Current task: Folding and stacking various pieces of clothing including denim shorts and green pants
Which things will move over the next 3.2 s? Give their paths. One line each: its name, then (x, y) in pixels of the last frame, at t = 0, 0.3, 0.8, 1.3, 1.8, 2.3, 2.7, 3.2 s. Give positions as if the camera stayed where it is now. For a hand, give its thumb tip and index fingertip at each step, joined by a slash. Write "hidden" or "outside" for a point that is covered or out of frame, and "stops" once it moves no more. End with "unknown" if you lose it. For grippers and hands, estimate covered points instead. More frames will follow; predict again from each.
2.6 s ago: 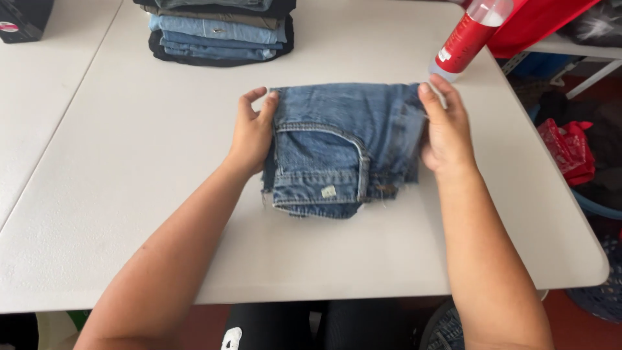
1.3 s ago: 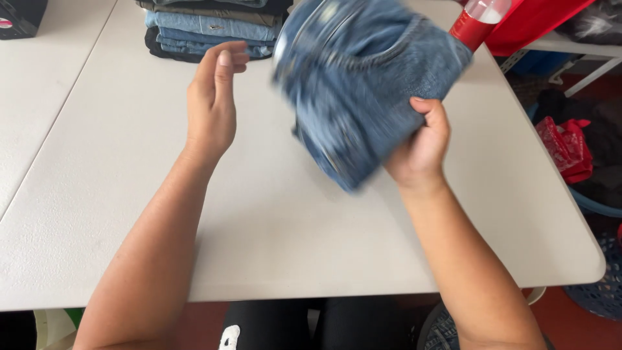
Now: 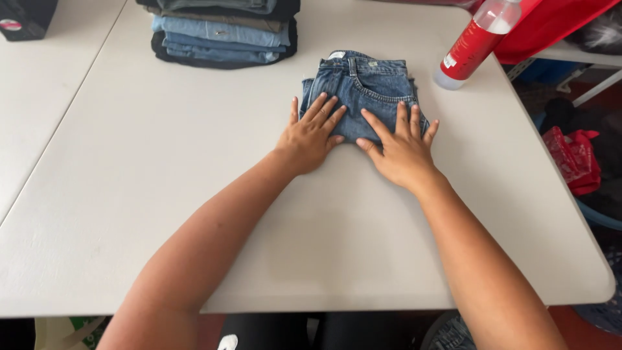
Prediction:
plain blue denim shorts: (362, 99) (364, 62) (351, 29) (344, 20) (345, 47) stops
left hand: (345, 137)/(344, 106) (343, 101)/(343, 78) (332, 60)/(331, 44) (314, 54)/(321, 37) (320, 93)/(324, 94) (353, 208)/(364, 177) outside outside
right hand: (361, 140)/(365, 112) (359, 99)/(361, 80) (346, 59)/(349, 43) (348, 44)/(348, 24) (358, 102)/(353, 96) (372, 229)/(371, 209) outside outside

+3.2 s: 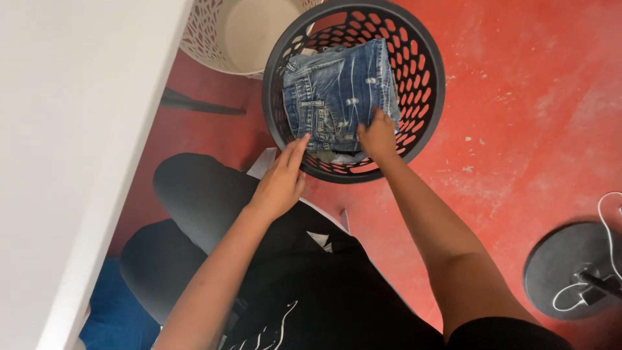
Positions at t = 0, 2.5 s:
acid-wash denim shorts with heart patch: (340, 97) outside
right hand: (357, 130)/(371, 111) outside

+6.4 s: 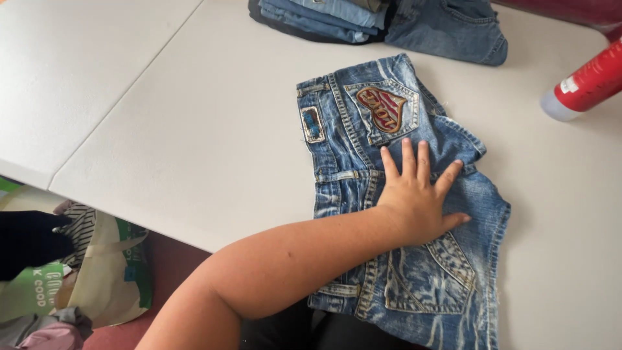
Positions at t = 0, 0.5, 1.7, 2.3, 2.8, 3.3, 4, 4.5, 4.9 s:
acid-wash denim shorts with heart patch: (403, 199) (403, 201) (388, 193) (344, 162) (346, 182) (355, 179) (355, 191) (338, 188) (335, 165)
left hand: (468, 222)/(456, 163) (466, 220)/(456, 162) (425, 179)/(423, 138) (340, 114)/(328, 83) (351, 146)/(315, 100) (359, 148)/(354, 107) (358, 158)/(361, 128) (354, 145)/(368, 132) (325, 149)/(351, 178)

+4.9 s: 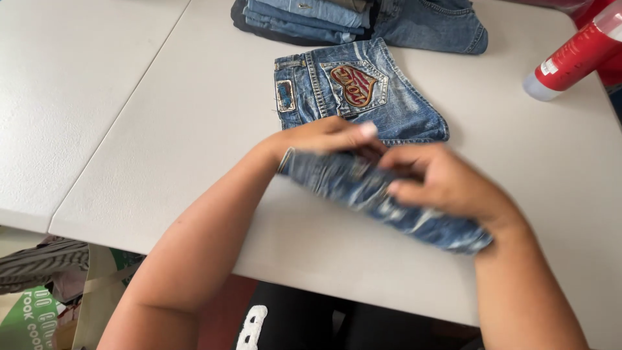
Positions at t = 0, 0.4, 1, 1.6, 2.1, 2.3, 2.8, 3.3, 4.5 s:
acid-wash denim shorts with heart patch: (374, 146) (386, 140) (381, 120) (360, 122) (363, 130) (361, 130) (358, 127) (354, 129) (355, 132)
left hand: (374, 129)/(386, 157) (353, 112)/(340, 121) (317, 83)/(332, 88) (306, 99)/(280, 70) (318, 112)/(284, 61) (319, 118)/(294, 67) (366, 140)/(364, 106) (364, 158)/(353, 114) (357, 172)/(366, 152)
right hand: (390, 190)/(378, 177) (452, 108)/(417, 104) (451, 166)/(435, 138) (411, 138)/(415, 108) (429, 159)/(420, 118) (426, 171)/(420, 121) (366, 157)/(369, 125) (375, 150)/(373, 129) (401, 172)/(403, 159)

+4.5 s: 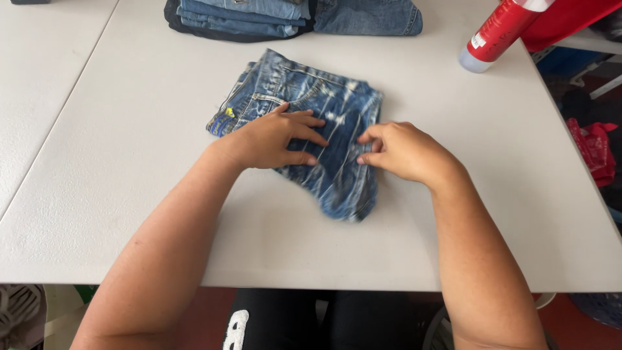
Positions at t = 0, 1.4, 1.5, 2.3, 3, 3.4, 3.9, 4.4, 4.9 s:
acid-wash denim shorts with heart patch: (311, 126) (389, 10) outside outside stops
left hand: (318, 165)/(326, 145) outside outside (347, 40)/(352, 13) (388, 213)/(391, 178) outside/(518, 339) outside outside/(478, 345) outside
right hand: (361, 159)/(362, 147) (447, 9)/outside outside (392, 56)/(413, 19) (408, 209)/(406, 189) outside/(508, 339) outside outside outside

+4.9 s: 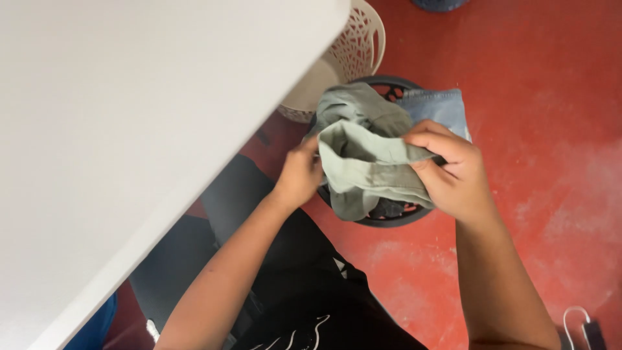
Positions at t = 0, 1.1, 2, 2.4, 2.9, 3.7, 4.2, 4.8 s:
olive green shorts: (367, 151) outside outside (10, 203) (33, 190) (76, 185) (77, 177) (59, 184)

